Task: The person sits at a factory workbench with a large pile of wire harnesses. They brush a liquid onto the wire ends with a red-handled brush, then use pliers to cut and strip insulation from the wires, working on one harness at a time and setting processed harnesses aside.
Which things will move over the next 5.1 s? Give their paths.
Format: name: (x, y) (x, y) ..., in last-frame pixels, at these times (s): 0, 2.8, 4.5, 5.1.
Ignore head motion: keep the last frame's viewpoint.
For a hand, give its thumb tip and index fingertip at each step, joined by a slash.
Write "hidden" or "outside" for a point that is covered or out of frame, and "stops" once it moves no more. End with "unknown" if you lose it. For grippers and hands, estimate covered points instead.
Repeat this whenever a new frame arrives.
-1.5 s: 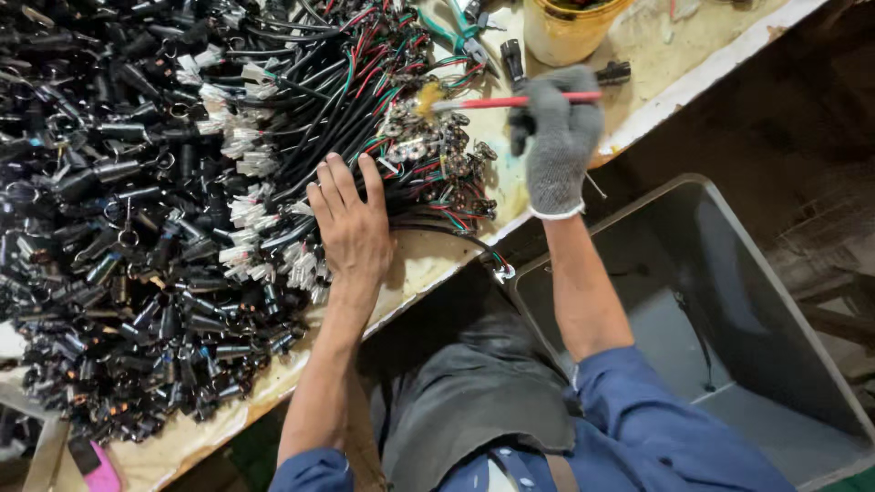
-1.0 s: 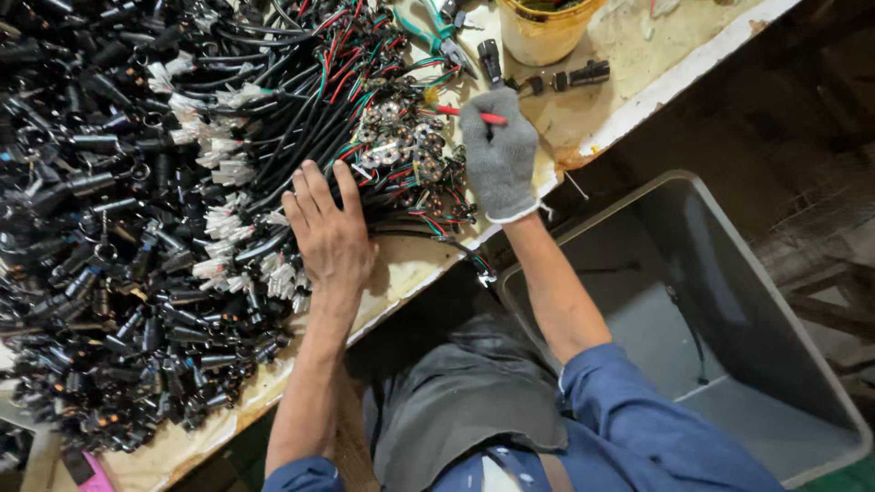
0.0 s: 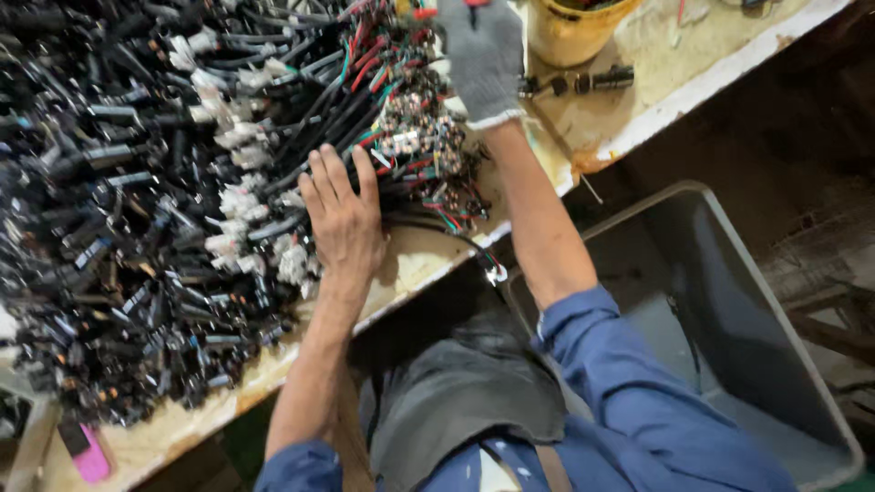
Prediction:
red-handled brush: (440, 10) outside hidden (509, 174)
left hand: (367, 201)/(354, 143) (385, 188)/(369, 136) (384, 216)/(361, 145) (377, 219)/(352, 144)
right hand: outside/(464, 4) outside (791, 7)/(772, 36) (522, 176)/(529, 181)

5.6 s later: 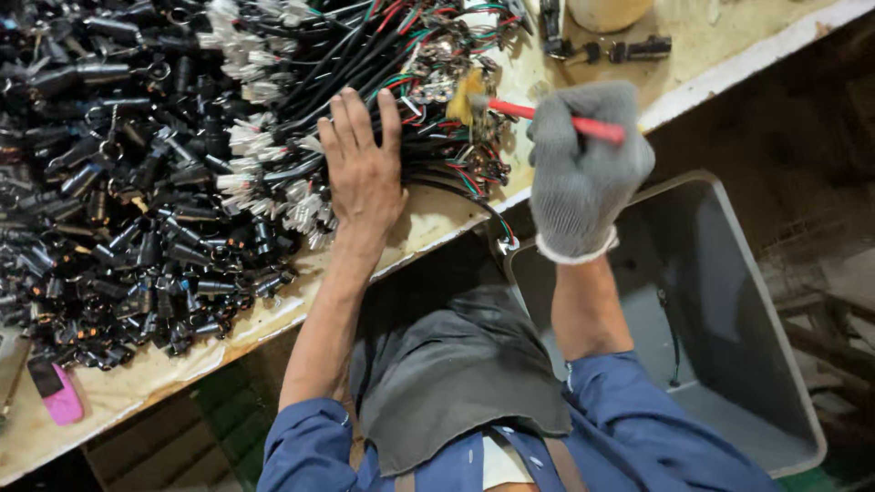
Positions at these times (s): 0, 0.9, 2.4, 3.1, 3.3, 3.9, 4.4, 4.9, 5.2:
red-handled brush: (536, 116) hidden outside outside outside outside (541, 68) (522, 101) (500, 28)
bundle of black wire harnesses with white connectors: (355, 89) (355, 89) (357, 112) (366, 113) stops
left hand: (395, 172)/(379, 91) (390, 149)/(391, 62) (408, 136)/(390, 99) (415, 152)/(401, 127) (407, 139)/(390, 108) (414, 153)/(398, 124) stops
right hand: (535, 99)/(539, 106) outside outside outside outside (507, 2)/outside (539, 77)/(545, 75) (552, 99)/(546, 92) (510, 3)/(512, 8)

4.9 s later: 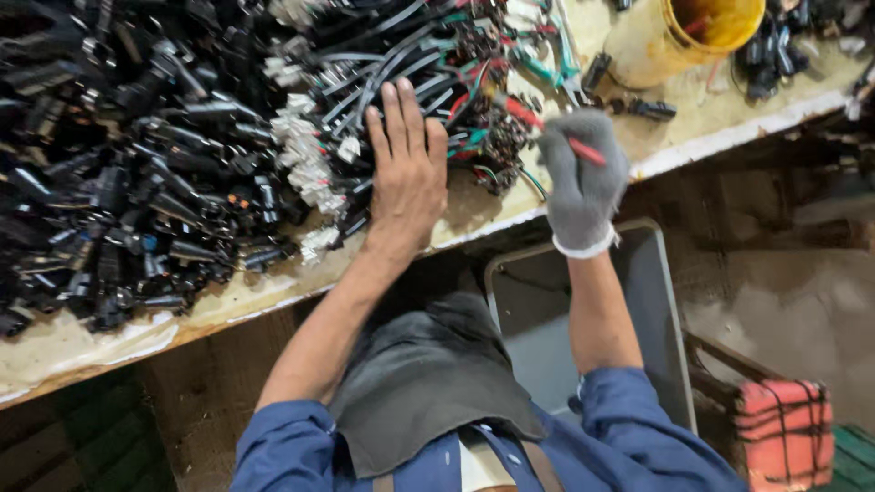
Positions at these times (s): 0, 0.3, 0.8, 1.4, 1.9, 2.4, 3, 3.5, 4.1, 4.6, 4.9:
red-handled brush: (541, 126) (541, 56) (537, 6) outside outside (696, 64) (696, 64) (696, 64) (696, 64) (767, 70) (607, 166)
bundle of black wire harnesses with white connectors: (403, 109) (403, 109) (403, 109) (403, 109) (403, 109) (403, 109) (388, 47) (403, 115) (407, 112) (416, 119) (416, 119)
left hand: (433, 150)/(424, 119) (431, 151)/(424, 119) (432, 155)/(424, 121) (428, 164)/(421, 122) (429, 183)/(417, 126) (430, 168)/(419, 63) (419, 92)/(431, 7) (401, 193)/(426, 119) (396, 173)/(399, 121) (411, 183)/(415, 158) (411, 181)/(414, 154)
right hand: (584, 131)/(582, 124) (575, 40)/(573, 44) outside outside outside (525, 196)/(535, 170) (380, 143)/(390, 129) (412, 215)/(407, 218) (480, 250)/(482, 227) (747, 61)/(756, 72) (649, 172)/(645, 176)

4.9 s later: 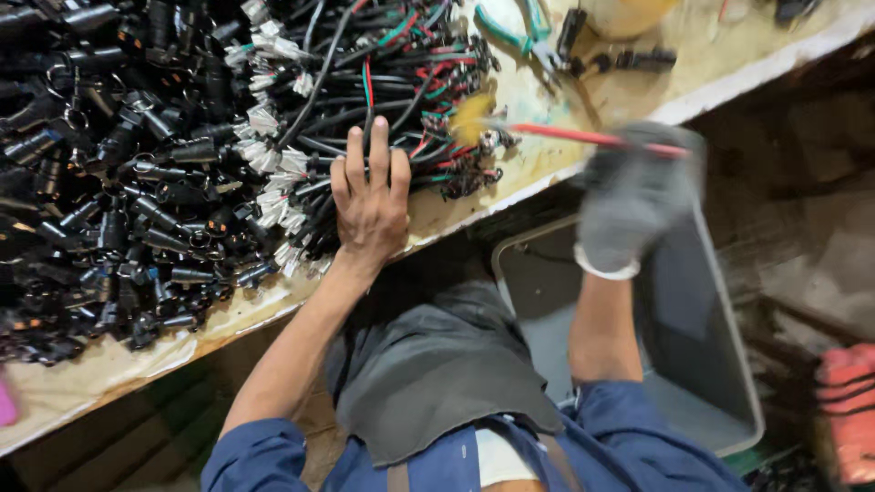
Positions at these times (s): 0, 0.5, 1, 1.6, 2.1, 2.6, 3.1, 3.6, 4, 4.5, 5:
red-handled brush: (571, 135) (541, 141) (555, 84) (497, 21) (474, 27) hidden hidden hidden hidden hidden hidden
bundle of black wire harnesses with white connectors: (366, 116) (366, 116) (366, 116) (366, 116) (366, 116) (366, 116) (366, 82) (359, 41) (375, 107) (375, 73) (375, 69)
left hand: (396, 175)/(394, 147) (400, 175)/(399, 148) (400, 173)/(396, 147) (396, 175)/(394, 146) (397, 177)/(395, 145) (407, 180)/(403, 136) (399, 50)/outside (419, 39)/(371, 5) (441, 209)/(428, 116) (410, 123)/(422, 52) (400, 85)/(400, 29)
right hand: (639, 131)/(636, 137) (598, 133)/(595, 135) (592, 69)/(588, 76) outside/(531, 4) outside outside (375, 185)/(392, 172) (334, 85)/(336, 81) (417, 208)/(399, 197) (412, 186)/(397, 171) (400, 98)/(385, 98)

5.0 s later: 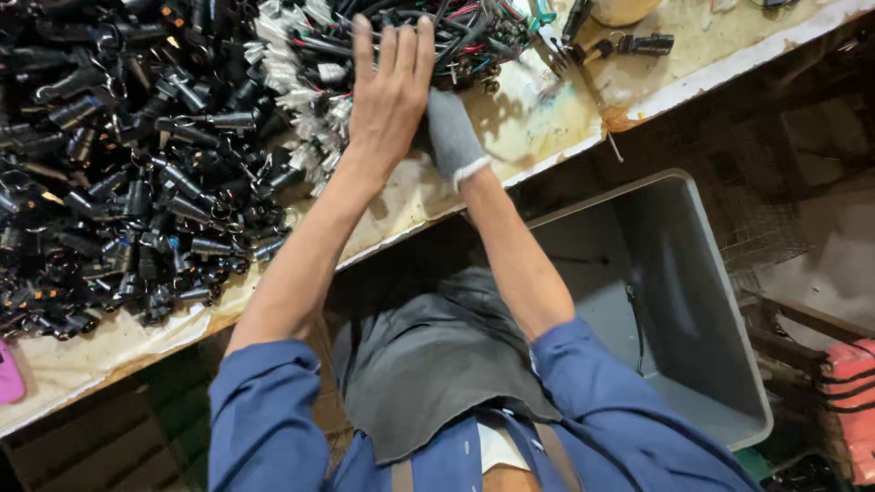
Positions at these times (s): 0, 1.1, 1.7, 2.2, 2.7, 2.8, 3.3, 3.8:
red-handled brush: hidden hidden hidden hidden outside outside (507, 5) outside
bundle of black wire harnesses with white connectors: (390, 61) (398, 72) (387, 100) (385, 92) stops
left hand: (412, 78)/(414, 23) (400, 150)/(387, 114) (435, 137)/(410, 82) stops
right hand: (411, 91)/(397, 92) (436, 175)/(423, 159) (416, 201)/(398, 182) outside outside outside outside/(505, 1) outside

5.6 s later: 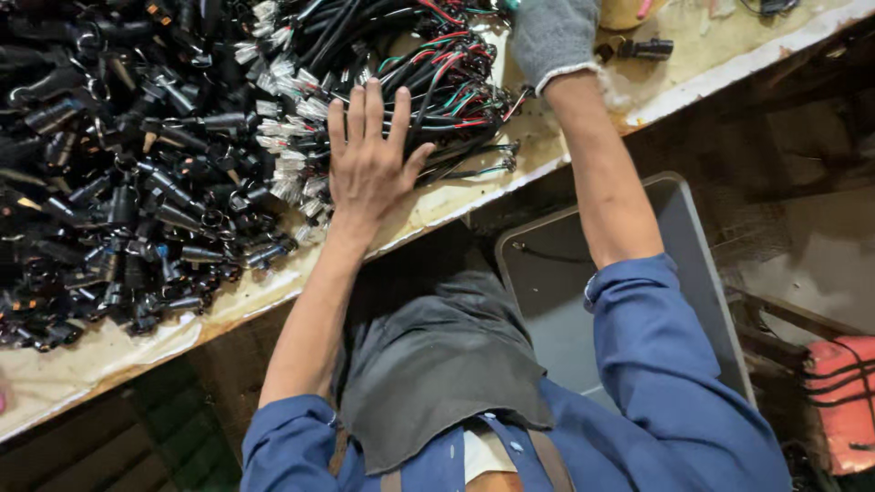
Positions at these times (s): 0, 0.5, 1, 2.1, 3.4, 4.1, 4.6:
green-handled pliers: hidden hidden (581, 251) (528, 313) (480, 191) (500, 224) (499, 266)
black cylindrical switch housing: hidden hidden hidden hidden hidden (385, 282) (410, 303)
left hand: (430, 143)/(399, 87) (413, 138)/(385, 85) (410, 144)/(380, 92) (362, 159)/(335, 115) (397, 133)/(379, 92) (410, 301)/(404, 270) (429, 314)/(419, 282)

